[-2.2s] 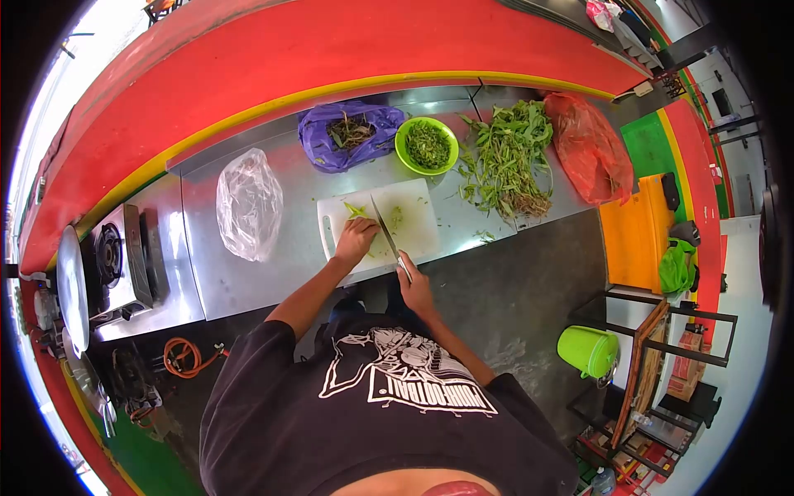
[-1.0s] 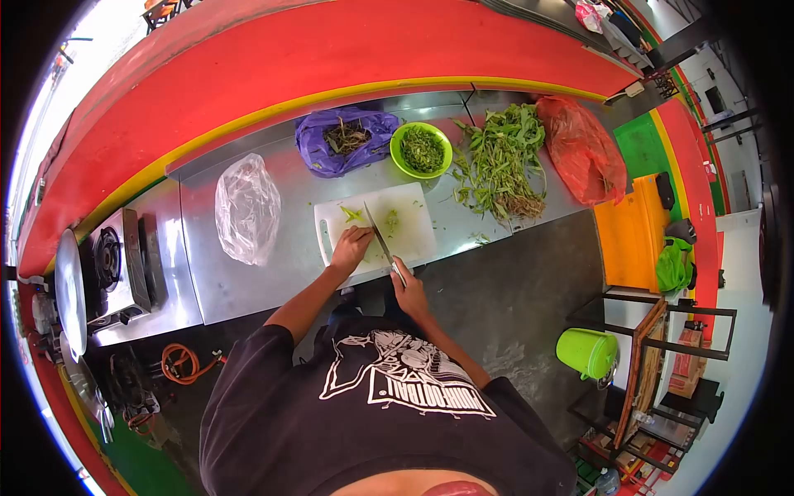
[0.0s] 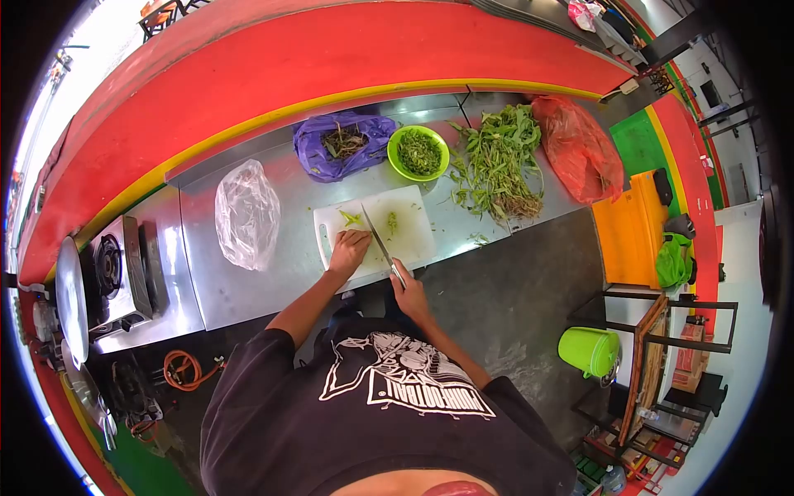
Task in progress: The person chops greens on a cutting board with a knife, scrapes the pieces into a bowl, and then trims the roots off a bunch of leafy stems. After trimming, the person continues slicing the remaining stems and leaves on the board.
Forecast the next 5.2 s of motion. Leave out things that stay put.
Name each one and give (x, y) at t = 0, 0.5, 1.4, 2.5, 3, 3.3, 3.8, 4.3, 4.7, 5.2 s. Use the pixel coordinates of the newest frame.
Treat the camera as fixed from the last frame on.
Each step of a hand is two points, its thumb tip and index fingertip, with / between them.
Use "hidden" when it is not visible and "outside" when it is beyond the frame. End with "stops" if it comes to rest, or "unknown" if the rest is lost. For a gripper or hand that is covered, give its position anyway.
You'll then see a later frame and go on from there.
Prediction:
kitchen knife: (380, 243) (378, 246) (379, 248) (383, 249) (378, 248) (377, 236) (373, 242) (371, 241) (367, 231) (367, 239)
right hand: (393, 273)/(396, 256) (387, 267)/(388, 248) (389, 274)/(392, 257) (394, 276)/(396, 253) (387, 273)/(387, 247) (384, 262)/(387, 236) (384, 270)/(384, 246) (382, 269)/(383, 244) (377, 255)/(377, 229) (379, 268)/(378, 243)

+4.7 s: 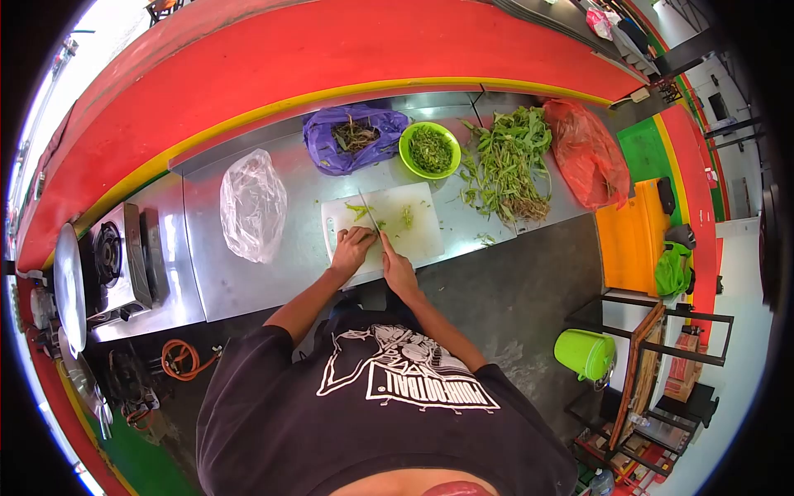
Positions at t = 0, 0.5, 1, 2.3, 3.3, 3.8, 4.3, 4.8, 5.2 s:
right hand: (385, 252)/(386, 226) (386, 264)/(387, 240) (385, 266)/(386, 241) (380, 262)/(381, 235) (388, 263)/(389, 238) (381, 266)/(382, 242) (375, 255)/(374, 230) (375, 257)/(372, 233) (378, 265)/(376, 239)

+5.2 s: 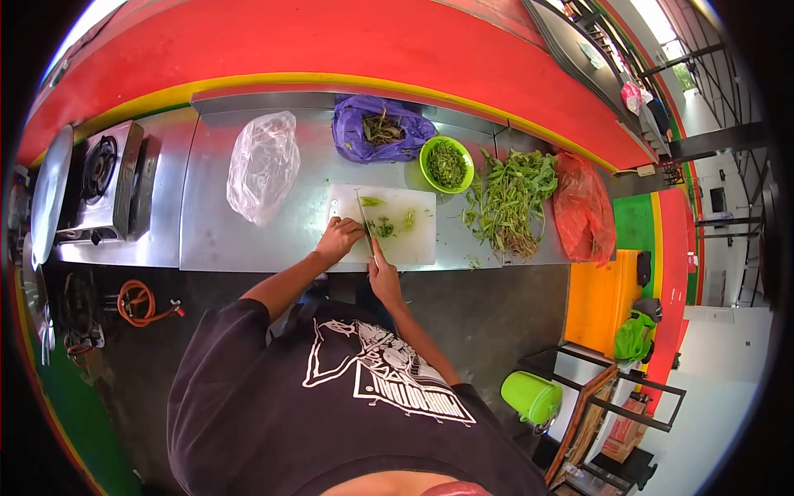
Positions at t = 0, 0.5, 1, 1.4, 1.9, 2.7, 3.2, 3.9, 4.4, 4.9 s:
left hand: (354, 234)/(361, 231) (354, 239)/(360, 231) (354, 239)/(361, 232) (352, 241)/(360, 231) (351, 241)/(358, 232) (350, 243)/(356, 234) (349, 244)/(355, 234) (344, 247)/(353, 235) (341, 248)/(352, 236) (339, 251)/(351, 237)

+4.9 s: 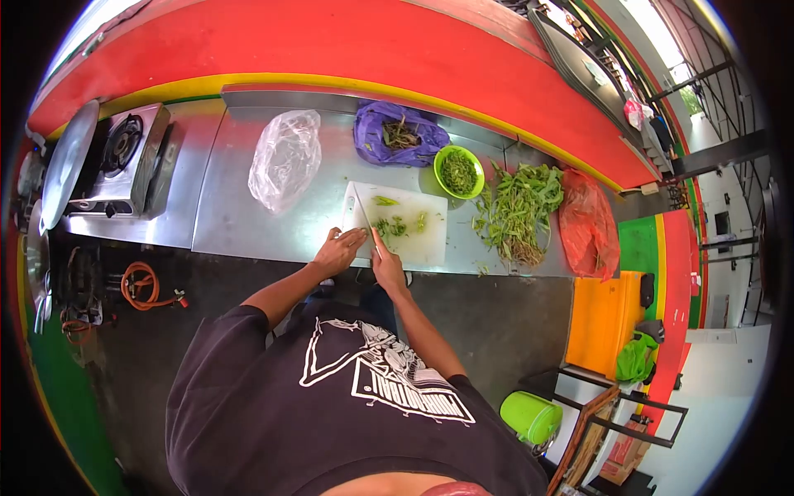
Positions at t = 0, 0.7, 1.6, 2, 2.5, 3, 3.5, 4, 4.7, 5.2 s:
kitchen knife: (370, 226) (367, 234) (367, 230) (367, 240) (364, 226) (363, 237) (365, 231) (386, 237) (435, 242) (438, 232)
small bunch of chopped green leaves: (391, 227) (388, 229) (387, 230) (387, 229) (387, 229) (387, 229) (387, 229) (390, 228) (399, 227) (409, 225)
left hand: (353, 245)/(365, 232) (352, 249)/(363, 232) (350, 250)/(363, 236) (350, 251)/(360, 237) (347, 251)/(359, 238) (347, 262)/(358, 238) (348, 262)/(358, 239) (355, 260)/(365, 234) (400, 240)/(391, 209) (406, 218)/(405, 195)
right hand: (373, 248)/(376, 223) (372, 255)/(374, 231) (371, 251)/(372, 226) (372, 262)/(375, 238) (369, 250)/(371, 226) (371, 260)/(372, 236) (370, 255)/(373, 231) (383, 259)/(392, 239) (435, 264)/(442, 247) (443, 253)/(448, 235)

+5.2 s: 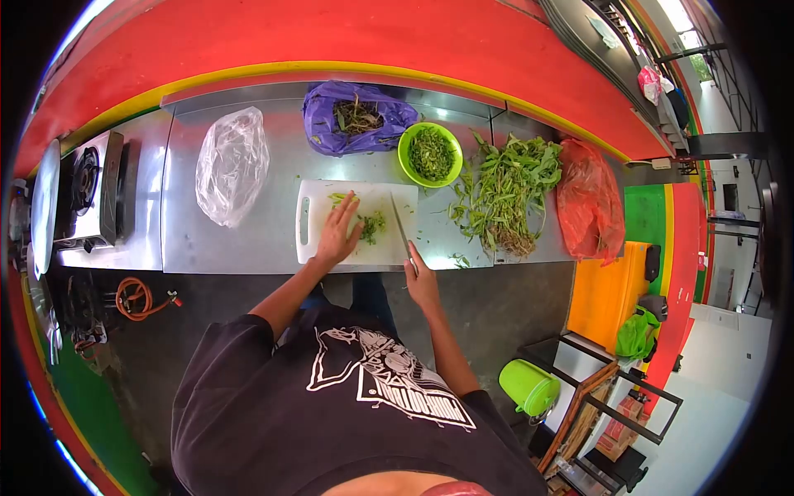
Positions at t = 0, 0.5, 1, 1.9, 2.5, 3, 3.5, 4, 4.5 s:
kitchen knife: (403, 233) (401, 241) (365, 250) (339, 250) (335, 258) stops
light green stem pieces: (337, 197) (342, 196) (333, 214) (325, 229) (319, 235) stops
left hand: (362, 222)/(359, 196) (345, 201)/(350, 194) (332, 215)/(332, 214) (323, 234)/(326, 231) (320, 239)/(324, 231) (321, 237)/(323, 232) (328, 234)/(324, 224) (322, 235)/(316, 220) (322, 233)/(326, 231)
right hand: (409, 257)/(415, 236) (400, 266)/(408, 248) (366, 281)/(375, 261) (340, 278)/(347, 257) (337, 285)/(344, 264) stops

